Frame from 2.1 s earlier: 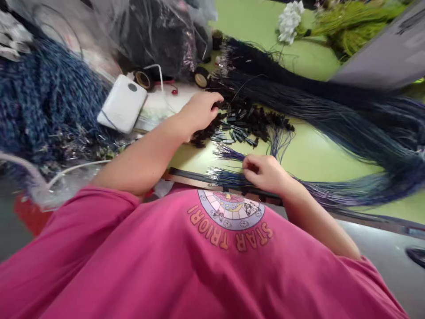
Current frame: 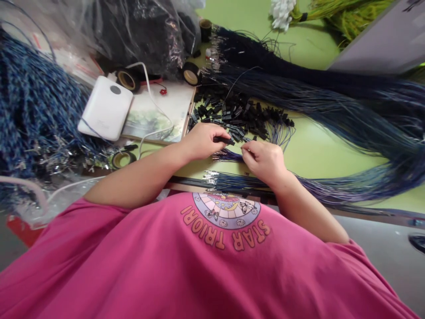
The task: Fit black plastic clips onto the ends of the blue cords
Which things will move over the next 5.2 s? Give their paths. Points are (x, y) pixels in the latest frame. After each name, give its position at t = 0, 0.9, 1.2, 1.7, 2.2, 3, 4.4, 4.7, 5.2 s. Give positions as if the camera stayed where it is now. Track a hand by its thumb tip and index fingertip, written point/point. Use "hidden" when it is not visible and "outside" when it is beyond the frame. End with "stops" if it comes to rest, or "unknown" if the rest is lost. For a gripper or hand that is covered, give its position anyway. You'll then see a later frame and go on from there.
right hand: (244, 150)/(241, 152) (241, 144)/(240, 152) (239, 155)/(235, 157) (242, 150)/(239, 144) (247, 147)/(244, 150) (237, 152)/(239, 158) (243, 142)/(242, 147) (241, 146)/(239, 150) (237, 150)/(237, 158)

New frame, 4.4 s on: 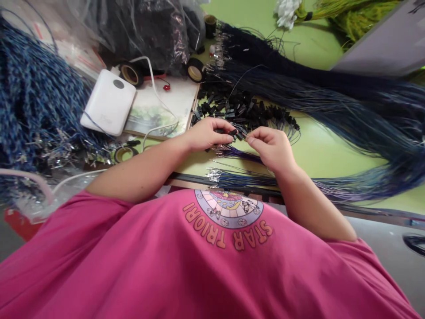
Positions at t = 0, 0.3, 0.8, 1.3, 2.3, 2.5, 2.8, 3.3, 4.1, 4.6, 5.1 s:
handful of black plastic clips: (220, 132) (220, 135) (223, 139) (223, 137) (222, 138) (218, 147) (218, 148) (219, 147) (219, 148) (223, 141) (223, 138)
blue cord with metal tip: (247, 138) (243, 142) (240, 147) (242, 147) (243, 146) (240, 152) (241, 150) (243, 151) (250, 154) (246, 149) (249, 149)
left hand: (234, 141)/(235, 134) (231, 145)/(236, 136) (233, 147)/(236, 143) (232, 148)/(236, 143) (229, 149)/(234, 146) (218, 155)/(225, 153) (218, 158)/(226, 156) (219, 158)/(227, 157) (221, 159)/(227, 158) (230, 152)/(235, 148) (230, 149)/(234, 144)
right hand: (247, 140)/(246, 144) (245, 144)/(242, 148) (240, 148)/(240, 156) (242, 148)/(243, 155) (243, 146)/(241, 152) (243, 151)/(238, 152) (245, 149)/(242, 152) (246, 151)/(245, 155) (257, 155)/(254, 158) (248, 150)/(243, 153) (250, 148)/(248, 154)

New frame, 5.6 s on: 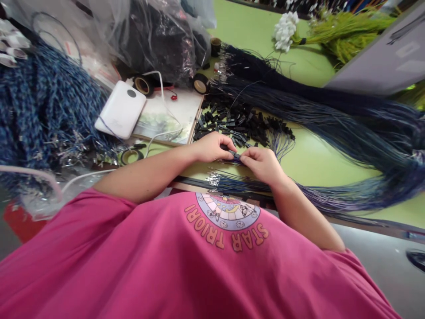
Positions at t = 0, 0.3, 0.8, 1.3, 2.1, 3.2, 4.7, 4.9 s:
handful of black plastic clips: (225, 148) (226, 152) (225, 136) (214, 145) (216, 145) (214, 147) (216, 143) (216, 143)
blue cord with metal tip: (242, 157) (254, 152) (278, 150) hidden hidden hidden hidden hidden
blue cord with metal tip: hidden hidden hidden (245, 167) (242, 148) (239, 151) (245, 148) (245, 147)
left hand: (233, 158)/(236, 155) (226, 161)/(235, 156) (234, 143)/(234, 144) (232, 133)/(229, 133) (235, 135)/(229, 138) (233, 142)/(228, 143) (226, 139)/(230, 137) (227, 140)/(229, 137)
right hand: (242, 158)/(241, 163) (255, 156)/(253, 160) (276, 147)/(281, 152) (244, 172)/(242, 172) (245, 150)/(241, 154) (241, 152)/(237, 156) (247, 150)/(243, 155) (247, 150)/(244, 154)

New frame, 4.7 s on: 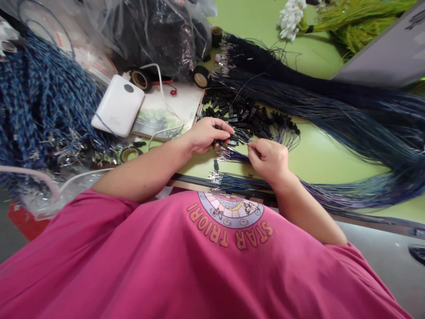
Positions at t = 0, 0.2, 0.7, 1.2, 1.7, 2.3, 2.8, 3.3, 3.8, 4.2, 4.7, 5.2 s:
handful of black plastic clips: (218, 140) (218, 140) (222, 135) (220, 135) (221, 135) (223, 135) (219, 135) (216, 158) (221, 137) (217, 143) (219, 136) (220, 134)
blue cord with metal tip: (248, 144) (248, 144) (241, 149) (241, 153) (247, 145) (246, 147) (261, 147) (276, 143) hidden hidden hidden hidden
blue cord with metal tip: hidden hidden hidden hidden hidden hidden hidden hidden hidden (241, 171) (232, 169) (247, 146)
left hand: (229, 136)/(232, 134) (229, 137)/(232, 134) (233, 144)/(234, 141) (227, 144)/(231, 141) (231, 142)/(232, 137) (235, 144)/(236, 139) (233, 136)/(235, 132) (214, 163)/(219, 166) (227, 146)/(235, 142) (233, 143)/(230, 142) (230, 145)/(236, 140) (230, 143)/(235, 138)
right hand: (251, 147)/(246, 152) (251, 147)/(247, 151) (243, 149)/(241, 154) (245, 155)/(241, 157) (249, 147)/(245, 149) (248, 149)/(244, 154) (264, 145)/(265, 155) (275, 143)/(279, 150) (238, 176)/(237, 177) (244, 173)/(243, 176) (234, 175)/(228, 171) (251, 148)/(244, 151)

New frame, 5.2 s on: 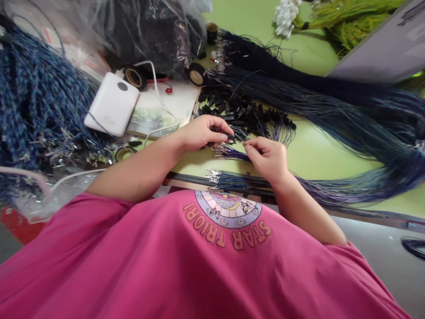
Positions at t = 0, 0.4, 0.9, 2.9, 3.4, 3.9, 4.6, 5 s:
handful of black plastic clips: (217, 132) (218, 135) (216, 138) (221, 136) (214, 139) (215, 137) (214, 143) (219, 140)
blue cord with metal tip: (244, 144) (241, 146) (242, 144) (243, 144) (298, 131) (287, 135) hidden hidden
blue cord with metal tip: hidden hidden hidden hidden hidden hidden (236, 167) (244, 145)
left hand: (227, 141)/(232, 136) (229, 146)/(234, 141) (223, 151)/(228, 147) (234, 144)/(236, 140) (226, 130)/(227, 127) (229, 127)/(228, 126) (230, 141)/(235, 136) (235, 139)/(234, 137)
right hand: (248, 145)/(242, 148) (244, 148)/(237, 150) (243, 147)/(238, 148) (240, 149)/(240, 153) (297, 133)/(302, 146) (284, 134)/(293, 143) (240, 169)/(238, 172) (244, 147)/(242, 151)

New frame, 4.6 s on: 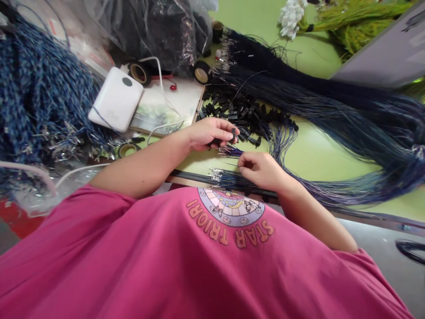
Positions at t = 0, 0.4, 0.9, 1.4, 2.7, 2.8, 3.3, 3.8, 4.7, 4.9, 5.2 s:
handful of black plastic clips: (217, 142) (222, 139) (225, 135) (226, 136) (222, 140) (222, 140) (227, 138) (228, 137) (225, 145) (219, 142) (218, 141)
blue cord with metal tip: (238, 166) (247, 144) (251, 144) (249, 145) (248, 147) (247, 143) (244, 145) (254, 142) (308, 130) (295, 132) hidden
left hand: (234, 139)/(238, 135) (239, 138)/(238, 136) (235, 145)/(236, 139) (235, 147)/(235, 140) (225, 150)/(233, 148) (226, 151)/(233, 149) (235, 147)/(241, 142) (236, 146)/(241, 141) (236, 139)/(237, 141) (230, 140)/(235, 133) (234, 137)/(234, 132)
right hand: (243, 168)/(241, 171) (247, 147)/(245, 150) (255, 146)/(249, 151) (251, 146)/(248, 152) (249, 148)/(248, 150) (251, 147)/(245, 148) (247, 153)/(241, 146) (256, 144)/(250, 147) (294, 134)/(294, 145) (294, 134)/(299, 148) (240, 174)/(239, 178)

